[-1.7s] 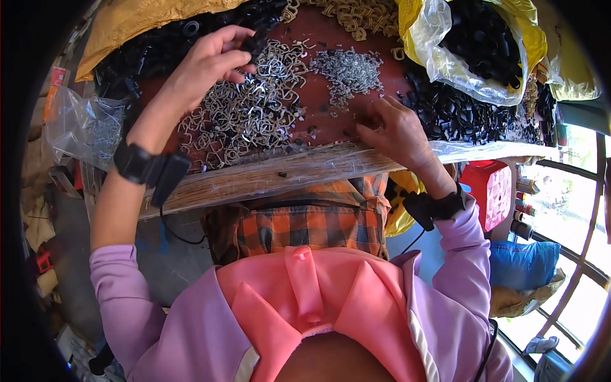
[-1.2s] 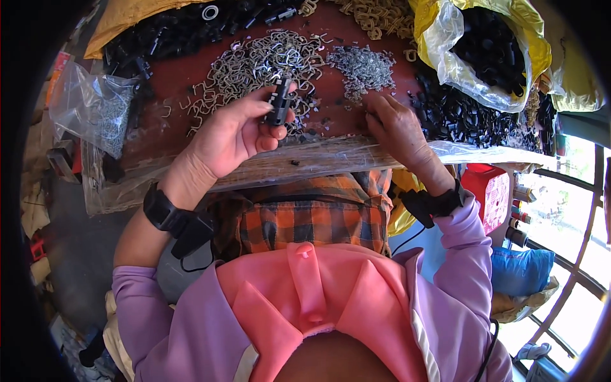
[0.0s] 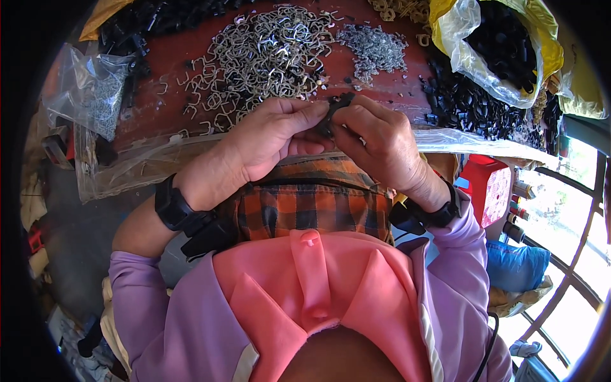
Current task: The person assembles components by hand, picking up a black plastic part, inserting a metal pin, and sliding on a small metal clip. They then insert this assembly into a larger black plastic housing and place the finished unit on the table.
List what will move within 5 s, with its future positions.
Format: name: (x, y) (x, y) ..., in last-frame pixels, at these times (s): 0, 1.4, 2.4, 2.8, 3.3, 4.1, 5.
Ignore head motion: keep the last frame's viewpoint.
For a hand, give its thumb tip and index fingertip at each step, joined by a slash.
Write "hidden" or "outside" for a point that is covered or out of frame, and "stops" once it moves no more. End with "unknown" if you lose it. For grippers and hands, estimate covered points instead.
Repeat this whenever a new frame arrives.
black plastic core: (333, 115) (280, 123) (261, 80) (270, 71) (276, 78) (300, 90) (300, 98)
U-shaped metal clip: hidden hidden (302, 84) (296, 100) (306, 105) (312, 104) hidden
left hand: (317, 106)/(332, 113) (262, 120)/(282, 123) (240, 86)/(265, 89) (247, 78)/(270, 78) (252, 84)/(277, 83) (278, 93)/(298, 93) (284, 102)/(301, 103)
right hand: (341, 129)/(342, 121) (296, 152)/(280, 129) (310, 71)/(305, 78) (306, 93)/(301, 96) (311, 99)/(305, 99) (319, 98)/(326, 97) (345, 86)/(347, 78)

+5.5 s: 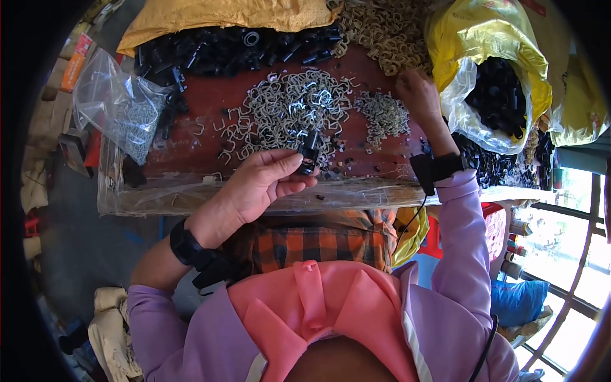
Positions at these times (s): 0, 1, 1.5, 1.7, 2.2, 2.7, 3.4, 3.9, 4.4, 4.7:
black plastic core: (308, 153) (326, 154) (327, 161) (321, 159) (329, 158) (346, 165) (343, 154) (332, 156) (356, 180) (344, 182)
tan plastic ring clip: hidden (338, 152) (326, 164) (321, 162) (328, 161) (344, 161) (341, 159) (330, 165) (355, 174) (345, 176)
small black plastic button: hidden hidden hidden hidden (419, 148) (350, 148) hidden hidden hidden hidden
black plastic housing with loop: hidden hidden hidden hidden hidden hidden hidden (487, 90) (388, 184) (375, 191)
left hand: (295, 155)/(309, 156) (312, 156)/(323, 157) (317, 162)/(327, 163) (312, 161)/(321, 163) (319, 159)/(326, 161) (339, 165)/(347, 164) (334, 149)/(339, 161) (326, 157)/(330, 152) (361, 177)/(364, 170) (350, 180)/(351, 174)
right hand: (402, 85)/(402, 76) (356, 141)/(347, 148) (339, 161)/(341, 159) (380, 157)/(383, 147) (422, 142)/(420, 135) (354, 162)/(354, 156) (479, 93)/(482, 85) (478, 92)/(489, 78) (379, 209)/(371, 160) (364, 206)/(363, 166)

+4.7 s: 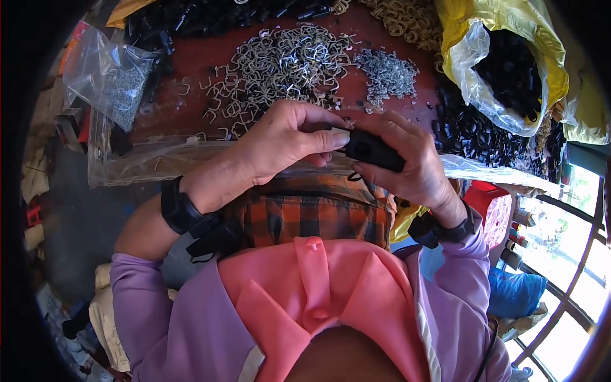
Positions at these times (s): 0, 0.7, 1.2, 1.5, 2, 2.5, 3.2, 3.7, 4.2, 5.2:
black plastic core: (339, 139) (326, 132) hidden hidden hidden hidden hidden hidden hidden hidden
black plastic housing with loop: (374, 151) (356, 145) (366, 170) (415, 163) (436, 217) (418, 187) (424, 207) hidden hidden hidden
black plastic core: hidden hidden hidden hidden hidden hidden hidden (199, 29) (227, 45) (330, 86)
left hand: (345, 137)/(348, 132) (339, 134)/(341, 129) (359, 143)/(366, 130) (352, 122)/(347, 110) (227, 24)/(228, 16) (418, 108)/(414, 103) (283, 24)/(281, 6) (202, 30)/(201, 17) (206, 31)/(225, 29) (333, 93)/(346, 86)
right hand: (361, 169)/(360, 122) (339, 162)/(344, 127) (352, 199)/(341, 122) (406, 171)/(409, 137) (447, 207)/(438, 199) (469, 166)/(410, 148) (422, 221)/(424, 197) (380, 117)/(382, 109) (377, 114)/(378, 108) (371, 104)/(363, 103)

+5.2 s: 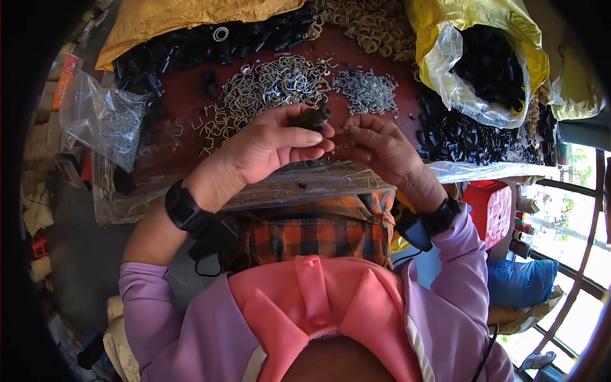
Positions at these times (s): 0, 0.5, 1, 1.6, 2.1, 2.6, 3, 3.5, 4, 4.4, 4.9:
black plastic core: (311, 119) (329, 126) (323, 116) (327, 120) (314, 117) (317, 122) (320, 123) (336, 130) (340, 144) (335, 162) (332, 158)
left hand: (315, 127)/(327, 117) (343, 134)/(333, 133) (344, 125)/(336, 132) (344, 130)/(339, 130) (333, 120)/(333, 126) (334, 128)/(332, 129) (339, 132)/(338, 131) (329, 122)/(344, 120) (330, 145)/(344, 139) (335, 160)/(347, 160) (326, 159)/(340, 156)
right hand: (354, 128)/(346, 128) (350, 135)/(340, 136) (349, 132)/(343, 135) (352, 131)/(348, 134) (360, 136)/(359, 128) (364, 121)/(362, 114) (353, 138)/(350, 132) (352, 143)/(352, 136) (346, 159)/(346, 152) (345, 168)/(347, 162) (341, 164)/(340, 159)

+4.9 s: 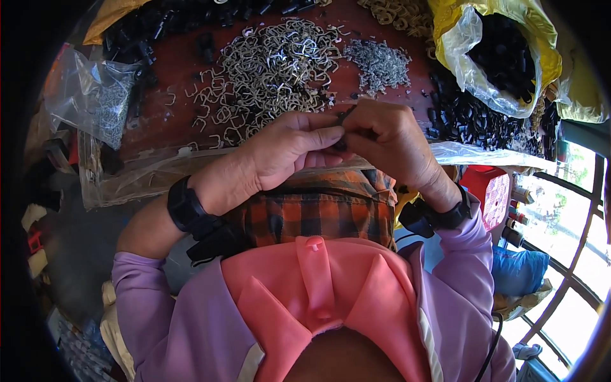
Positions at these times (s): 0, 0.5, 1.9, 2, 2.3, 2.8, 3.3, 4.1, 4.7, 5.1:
black plastic core: (342, 129) (304, 116) (279, 83) (279, 82) (287, 84) (295, 95) (297, 100) (284, 101) (286, 82) (303, 88)
U-shaped metal clip: hidden hidden (300, 101) (300, 101) (312, 99) (302, 108) hidden hidden hidden hidden
tan plastic ring clip: hidden hidden hidden hidden hidden hidden hidden hidden (341, 47) (310, 94)
left hand: (336, 129)/(350, 127) (289, 119)/(312, 115) (258, 87)/(277, 81) (258, 88)/(278, 82) (263, 92)/(282, 84) (274, 103)/(289, 97) (277, 103)/(293, 102) (272, 104)/(284, 103) (275, 93)/(286, 89) (290, 103)/(297, 96)
right hand: (352, 136)/(352, 130) (332, 92)/(327, 81) (305, 100)/(307, 106) (304, 101)/(306, 105) (313, 95)/(317, 94) (308, 108)/(318, 104) (310, 113)/(319, 107) (389, 39)/(391, 32) (355, 44)/(347, 44) (322, 87)/(316, 90)

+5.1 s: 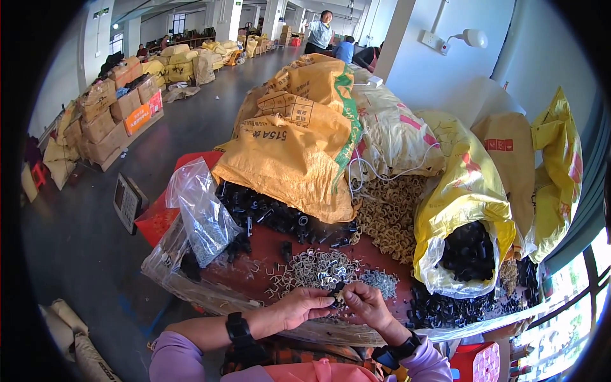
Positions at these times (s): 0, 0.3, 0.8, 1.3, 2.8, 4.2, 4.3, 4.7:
black plastic core: (336, 293) (336, 297) (328, 298) (330, 296) (345, 295) (360, 309) (360, 302) (353, 296)
tan plastic ring clip: (340, 297) (337, 300) (331, 299) (332, 296) (346, 299) (362, 307) (358, 304) (350, 299)
small black plastic button: hidden hidden hidden hidden (387, 295) (366, 305) hidden hidden
left hand: (328, 299)/(332, 296) (330, 300)/(333, 298) (326, 297)/(330, 300) (326, 294)/(330, 297) (339, 295)/(344, 296) (360, 302)/(363, 308) (357, 299)/(359, 306) (348, 295)/(350, 300)
right hand: (346, 294)/(343, 295) (341, 301)/(340, 300) (384, 303)/(390, 297) (422, 311)/(428, 308) (395, 295)/(390, 292) (366, 315)/(372, 305) (384, 308)/(389, 299) (446, 265)/(449, 263)

